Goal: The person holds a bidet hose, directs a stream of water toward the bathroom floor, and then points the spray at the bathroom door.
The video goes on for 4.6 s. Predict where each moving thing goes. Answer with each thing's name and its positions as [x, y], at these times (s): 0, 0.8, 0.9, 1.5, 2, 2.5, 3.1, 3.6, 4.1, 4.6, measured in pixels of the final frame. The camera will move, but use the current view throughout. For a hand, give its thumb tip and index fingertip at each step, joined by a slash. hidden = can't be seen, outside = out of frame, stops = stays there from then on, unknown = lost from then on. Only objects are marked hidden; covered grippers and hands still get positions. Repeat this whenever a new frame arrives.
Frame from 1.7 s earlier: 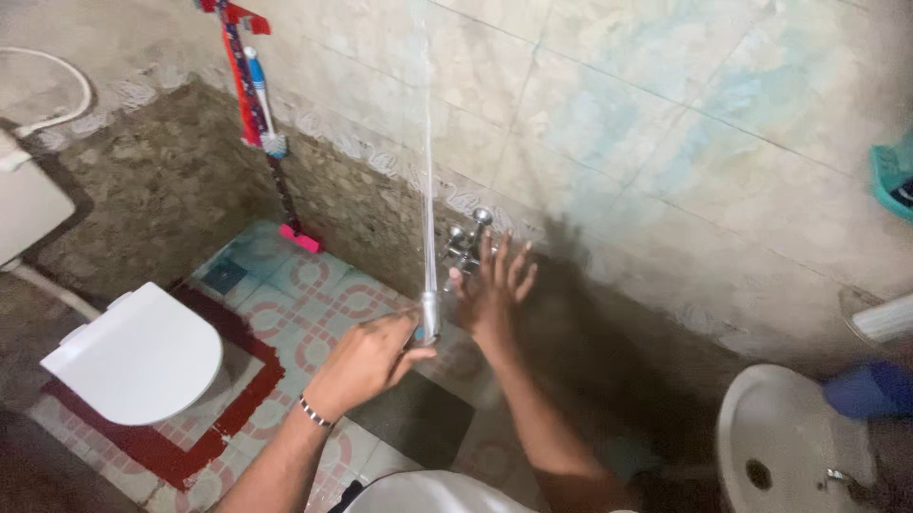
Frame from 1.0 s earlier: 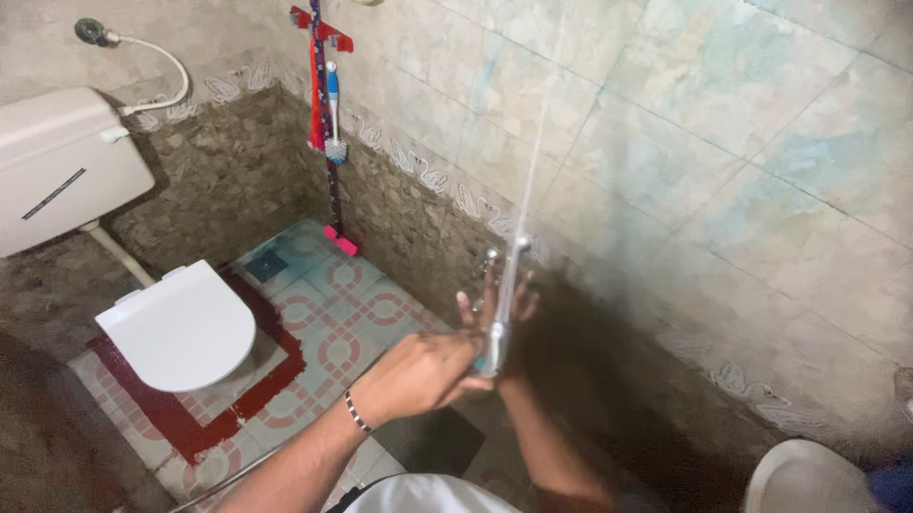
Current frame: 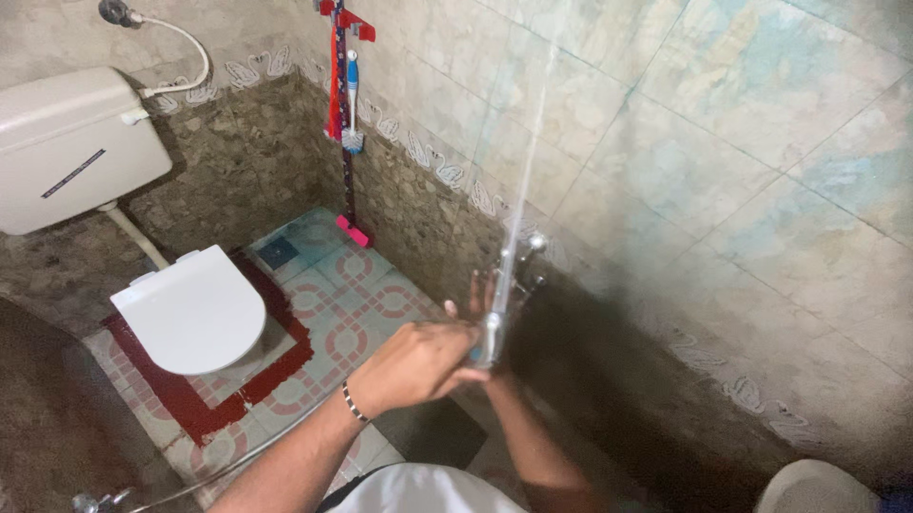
chrome bidet sprayer with hose: [491, 342] [472, 334] [475, 330] [452, 307] [447, 303] [477, 338] [441, 304] [452, 321] [445, 325] [480, 358]
left hand: [481, 386]/[466, 350] [471, 364]/[460, 336] [471, 367]/[453, 341] [449, 347]/[437, 311] [446, 343]/[431, 310] [470, 380]/[455, 348] [439, 342]/[427, 311] [448, 355]/[434, 320] [447, 370]/[429, 338] [471, 402]/[462, 356]
right hand: [438, 317]/[462, 281] [445, 318]/[471, 284] [447, 320]/[472, 286] [452, 329]/[470, 295] [450, 329]/[472, 298] [441, 345]/[456, 315] [443, 335]/[456, 312] [432, 343]/[449, 335] [427, 358]/[456, 316] [409, 365]/[423, 324]

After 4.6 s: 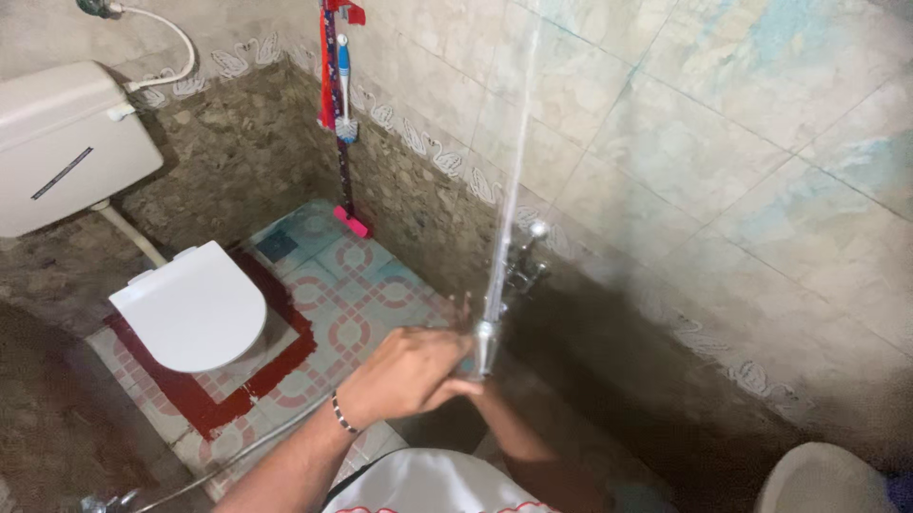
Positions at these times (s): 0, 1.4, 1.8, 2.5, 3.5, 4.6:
chrome bidet sprayer with hose: [485, 349] [534, 438] [536, 445] [528, 431] [519, 425] [498, 414]
left hand: [476, 394]/[466, 347] [507, 472]/[508, 427] [510, 474]/[514, 429] [511, 473]/[511, 428] [517, 467]/[505, 423] [498, 445]/[476, 424]
right hand: [415, 353]/[428, 311] [426, 350]/[450, 322] [418, 358]/[443, 329] [427, 373]/[448, 341] [467, 385]/[488, 351] [468, 379]/[488, 354]

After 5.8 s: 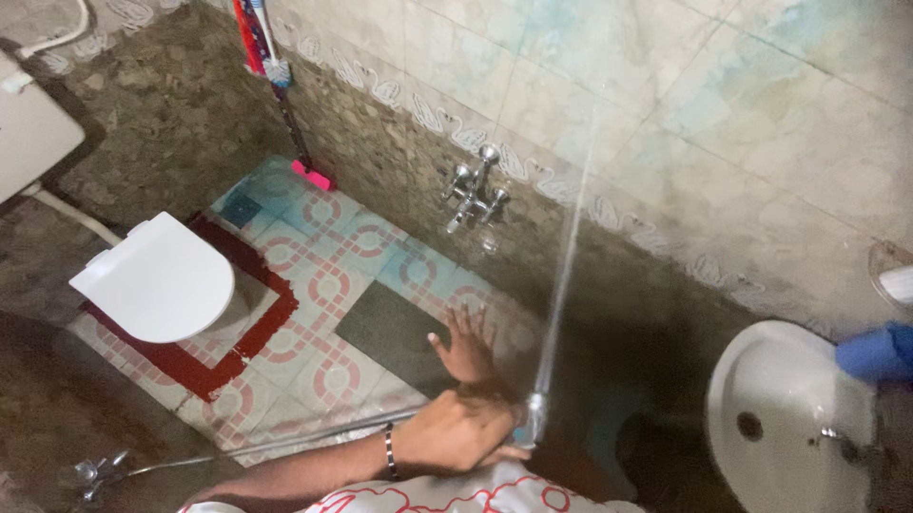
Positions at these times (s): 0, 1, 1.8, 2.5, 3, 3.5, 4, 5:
chrome bidet sprayer with hose: [532, 422] [479, 364] [501, 385] [532, 423] [522, 391] [504, 360] [490, 349] [464, 319]
left hand: [519, 465]/[498, 425] [480, 396]/[467, 366] [489, 421]/[481, 382] [512, 465]/[507, 415] [506, 426]/[499, 384] [505, 398]/[491, 357] [490, 394]/[475, 349] [464, 358]/[447, 319]
right hand: [431, 338]/[450, 308] [425, 342]/[446, 308] [436, 341]/[458, 308] [434, 338]/[456, 310] [439, 342]/[459, 313] [438, 348]/[450, 320] stops

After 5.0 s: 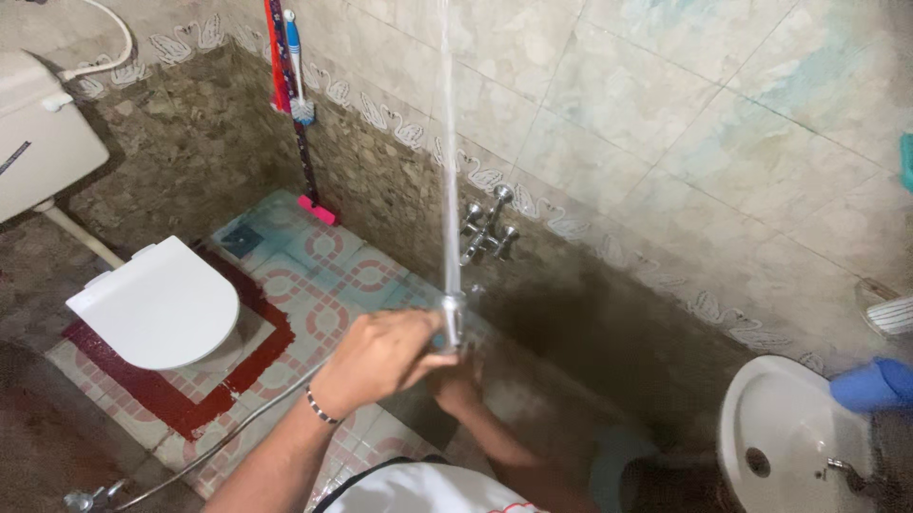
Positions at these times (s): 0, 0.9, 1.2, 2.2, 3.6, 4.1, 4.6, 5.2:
chrome bidet sprayer with hose: [452, 323] [542, 450] [543, 470] [546, 503] [525, 300] [529, 313] [535, 312] [450, 313]
left hand: [451, 361]/[436, 323] [512, 476]/[513, 425] [508, 489]/[516, 448] [497, 498]/[517, 477] [521, 332]/[514, 299] [531, 343]/[513, 314] [513, 323]/[529, 292] [423, 246]/[399, 188]
right hand: [429, 374]/[436, 353] [444, 376]/[465, 354] [442, 372]/[468, 345] [442, 373]/[463, 345] [508, 294]/[551, 245] [513, 328]/[530, 292] [511, 326]/[486, 300] [425, 332]/[445, 323]

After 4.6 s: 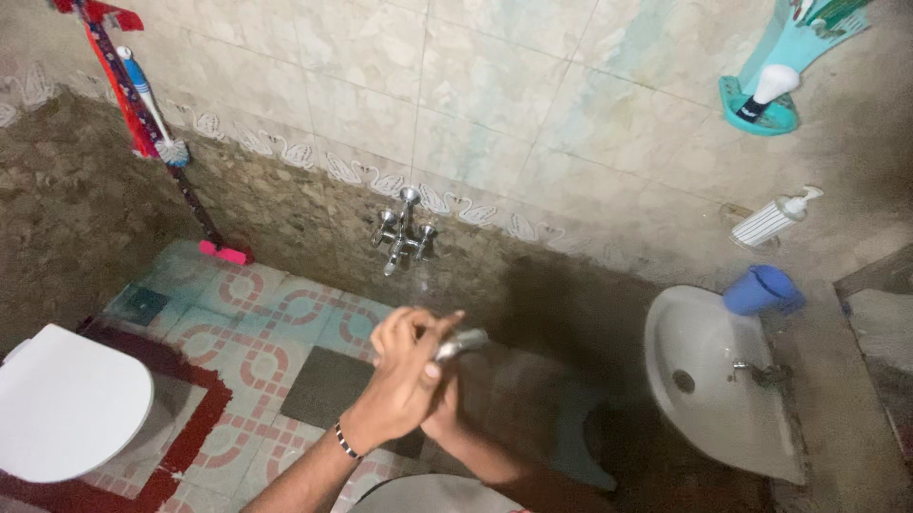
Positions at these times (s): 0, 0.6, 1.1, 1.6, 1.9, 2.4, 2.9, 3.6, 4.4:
chrome bidet sprayer with hose: [459, 346] [384, 351] [356, 398] [323, 412] [326, 414] [321, 420] [316, 424] [317, 423] [326, 418]
left hand: [434, 369]/[452, 325] [338, 298]/[300, 243] [332, 347]/[293, 296] [310, 334]/[261, 282] [308, 332]/[260, 279] [310, 332]/[262, 279] [313, 333]/[266, 280] [315, 342]/[272, 289] [325, 336]/[284, 280]
right hand: [439, 363]/[410, 341] [362, 377]/[381, 362] [341, 426]/[361, 407] [328, 441]/[338, 414] [325, 445]/[338, 418] [329, 456]/[342, 427] [318, 456]/[326, 420] [314, 456]/[324, 420] [323, 450]/[341, 421]

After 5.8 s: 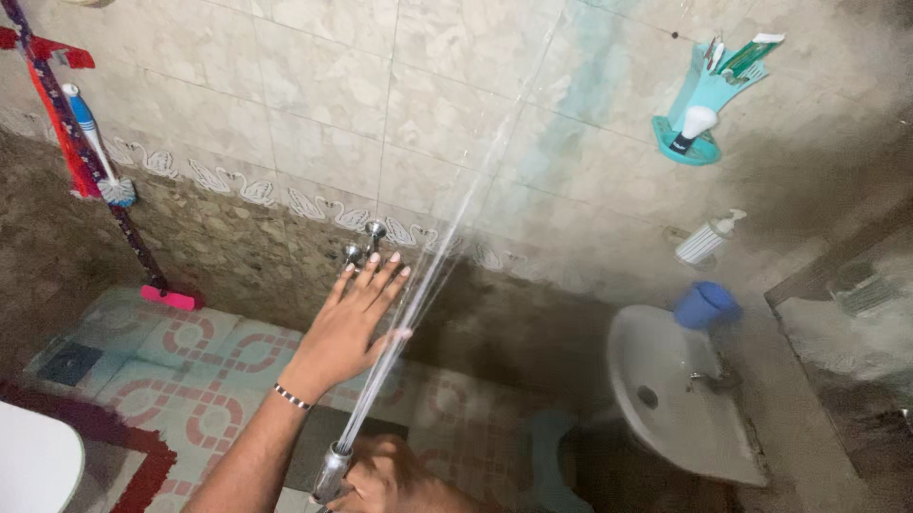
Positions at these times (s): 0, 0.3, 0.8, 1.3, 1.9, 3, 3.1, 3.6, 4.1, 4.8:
chrome bidet sprayer with hose: [331, 476] [333, 474] [359, 420] [340, 429] [331, 453] [330, 455] [330, 453] [325, 465] [325, 467] [333, 454]
left hand: [408, 333]/[404, 269] [408, 336]/[403, 271] [398, 334]/[397, 270] [381, 335]/[382, 271] [382, 335]/[375, 270] [379, 343]/[373, 281] [376, 343]/[372, 282] [376, 349]/[371, 286] [377, 352]/[370, 291] [376, 356]/[369, 293]
right hand: [324, 506]/[336, 474] [322, 506]/[337, 479] [335, 459]/[352, 437] [323, 456]/[339, 433] [316, 483]/[341, 459] [321, 483]/[339, 454] [324, 484]/[339, 458] [321, 497]/[330, 472] [316, 505]/[332, 471] [320, 489]/[335, 468]

